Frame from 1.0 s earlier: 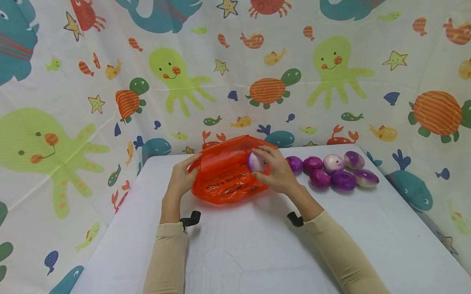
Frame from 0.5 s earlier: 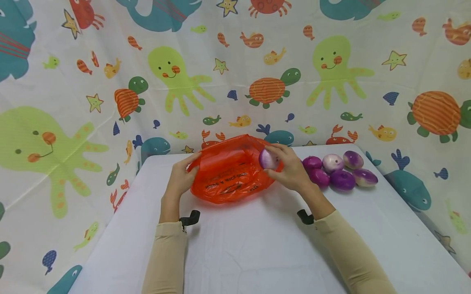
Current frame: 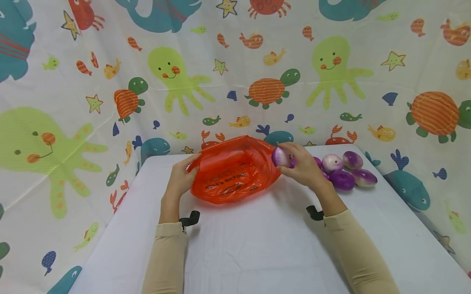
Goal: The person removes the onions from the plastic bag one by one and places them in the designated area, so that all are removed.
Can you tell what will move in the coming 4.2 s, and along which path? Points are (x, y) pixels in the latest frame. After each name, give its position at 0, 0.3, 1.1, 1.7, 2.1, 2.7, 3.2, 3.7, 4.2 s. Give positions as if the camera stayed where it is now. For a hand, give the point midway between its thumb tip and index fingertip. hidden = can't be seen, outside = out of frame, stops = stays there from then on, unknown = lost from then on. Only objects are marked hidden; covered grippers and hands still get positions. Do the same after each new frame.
purple and white onion: (282, 158) (288, 157) (296, 160) (298, 166) (298, 169) (297, 172) (296, 173) (295, 175) hidden
right hand: (275, 157) (279, 156) (287, 159) (290, 166) (292, 169) (290, 173) stops

